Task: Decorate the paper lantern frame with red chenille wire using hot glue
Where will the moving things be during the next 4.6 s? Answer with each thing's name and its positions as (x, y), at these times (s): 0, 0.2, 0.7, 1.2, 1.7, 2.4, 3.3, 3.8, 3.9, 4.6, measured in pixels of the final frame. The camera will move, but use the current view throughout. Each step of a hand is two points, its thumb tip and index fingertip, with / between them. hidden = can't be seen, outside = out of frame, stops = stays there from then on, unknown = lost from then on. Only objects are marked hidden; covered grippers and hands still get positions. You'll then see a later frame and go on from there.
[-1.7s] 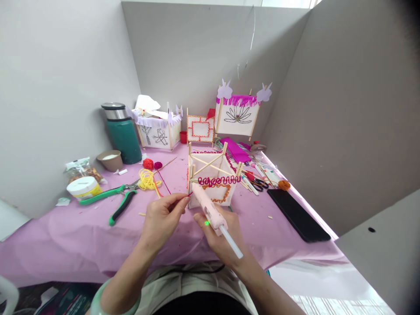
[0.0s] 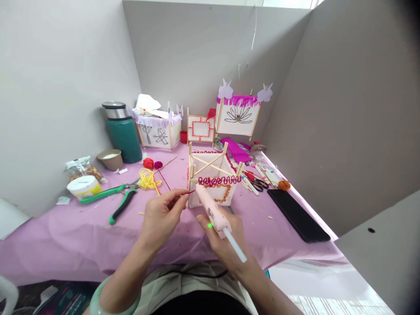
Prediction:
dark red yarn strand: (188, 192) (189, 188) (196, 175) (199, 174) (199, 174) (190, 179) (191, 184) (192, 184) (192, 184) (190, 191)
left hand: (188, 196)/(191, 193) (186, 190)/(190, 188) (193, 175)/(196, 175) (196, 174)/(200, 174) (197, 175)/(200, 175) (190, 182)/(189, 182) (194, 184)/(193, 187) (194, 183)/(194, 186) (194, 184)/(195, 187) (192, 193)/(190, 192)
right hand: (200, 216)/(204, 222) (202, 218)/(208, 225) (202, 217)/(206, 223) (203, 221)/(208, 229) (200, 214)/(205, 221) (200, 214)/(203, 217) (198, 217)/(200, 215) (199, 215)/(197, 210) (198, 216)/(197, 210) (200, 214)/(200, 214)

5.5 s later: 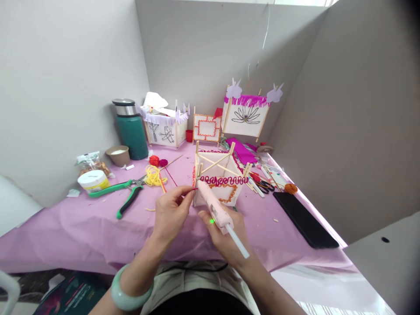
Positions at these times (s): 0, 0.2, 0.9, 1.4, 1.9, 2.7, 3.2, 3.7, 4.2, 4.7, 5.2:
pink hot glue gun: (215, 207) (213, 207) (254, 222) (260, 222) (246, 228) (228, 218) (221, 218) (209, 225) (208, 220) (213, 219) (221, 219)
dark red yarn strand: (195, 189) (195, 189) (189, 186) (194, 184) (199, 182) (207, 198) (206, 199) (199, 195) (200, 195) (203, 195) (206, 198)
left hand: (194, 192)/(196, 191) (195, 192)/(197, 190) (204, 164)/(207, 158) (211, 166)/(211, 170) (191, 183)/(197, 180) (205, 202)/(209, 199) (203, 201)/(207, 200) (200, 204)/(205, 201) (201, 205)/(207, 201) (202, 205)/(208, 201) (203, 201)/(208, 199)
right hand: (202, 214)/(206, 219) (201, 213)/(206, 219) (234, 221)/(233, 228) (239, 221)/(240, 228) (229, 230)/(231, 236) (215, 221)/(218, 227) (210, 222)/(214, 224) (206, 248)/(210, 219) (206, 240)/(210, 215) (208, 237)/(212, 215) (212, 238)/(216, 221)

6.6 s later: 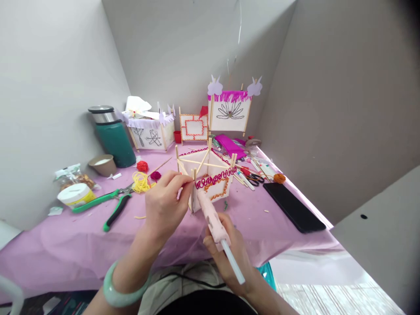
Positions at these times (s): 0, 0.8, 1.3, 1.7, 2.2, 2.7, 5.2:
pink hot glue gun: (213, 219) (209, 221) (209, 219) (210, 220) (206, 226) (208, 229) hidden
dark red yarn strand: (193, 181) (194, 182) (193, 182) (193, 183) (187, 187) (186, 190) (206, 195)
left hand: (190, 182)/(192, 182) (192, 181)/(194, 182) (191, 182)/(194, 182) (190, 184)/(193, 184) (184, 190)/(189, 184) (183, 195)/(184, 187) (205, 201)/(207, 203)
right hand: (203, 239)/(206, 221) (204, 242)/(204, 220) (205, 238)/(205, 220) (204, 238)/(204, 221) (201, 249)/(202, 225) (201, 248)/(201, 229) unknown

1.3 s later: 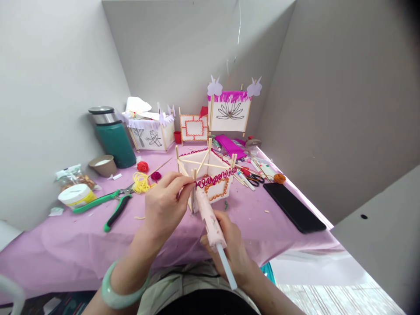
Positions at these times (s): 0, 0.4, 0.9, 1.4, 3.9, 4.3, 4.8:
pink hot glue gun: (209, 219) (211, 221) (206, 226) (208, 229) hidden (226, 230) (222, 226)
dark red yarn strand: (194, 182) (193, 183) (187, 187) (186, 190) (206, 195) (208, 190) (208, 189)
left hand: (192, 182)/(194, 182) (190, 185)/(193, 184) (184, 190)/(189, 184) (183, 195)/(184, 188) (205, 201)/(207, 203) (207, 196)/(210, 194) (205, 194)/(209, 194)
right hand: (205, 238)/(206, 220) (205, 239)/(205, 221) (201, 249)/(202, 226) (202, 248)/(202, 229) unknown

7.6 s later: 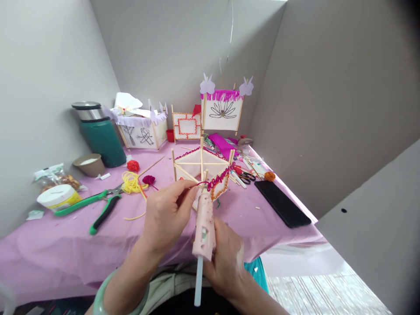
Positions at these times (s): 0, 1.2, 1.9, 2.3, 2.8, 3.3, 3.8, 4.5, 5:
pink hot glue gun: (205, 227) (213, 230) (220, 228) (221, 225) stops
dark red yarn strand: (199, 184) (200, 190) (201, 193) (203, 194) (202, 193) (203, 193) (202, 194) (202, 194) (201, 189)
left hand: (196, 189)/(199, 187) (197, 193)/(200, 192) (199, 197)/(204, 199) (200, 198)/(205, 198) (199, 197)/(204, 199) (200, 195)/(203, 199) (199, 197)/(203, 199) (200, 196)/(204, 196) (199, 193)/(200, 192)
right hand: (203, 242)/(203, 230) (207, 249)/(208, 231) (209, 248)/(210, 229) (210, 243)/(211, 228) unknown

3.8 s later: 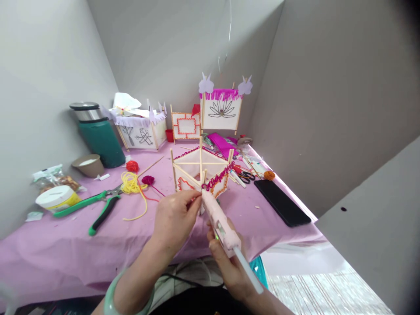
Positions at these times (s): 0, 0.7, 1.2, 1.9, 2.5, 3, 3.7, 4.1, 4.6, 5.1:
dark red yarn strand: (201, 193) (202, 194) (200, 189) (196, 194) (194, 181) (195, 189) stops
left hand: (198, 197)/(203, 199) (199, 196)/(203, 196) (198, 193)/(200, 192) (194, 197)/(194, 195) (190, 183)/(195, 182) (190, 190)/(198, 189) (192, 187)/(200, 186) stops

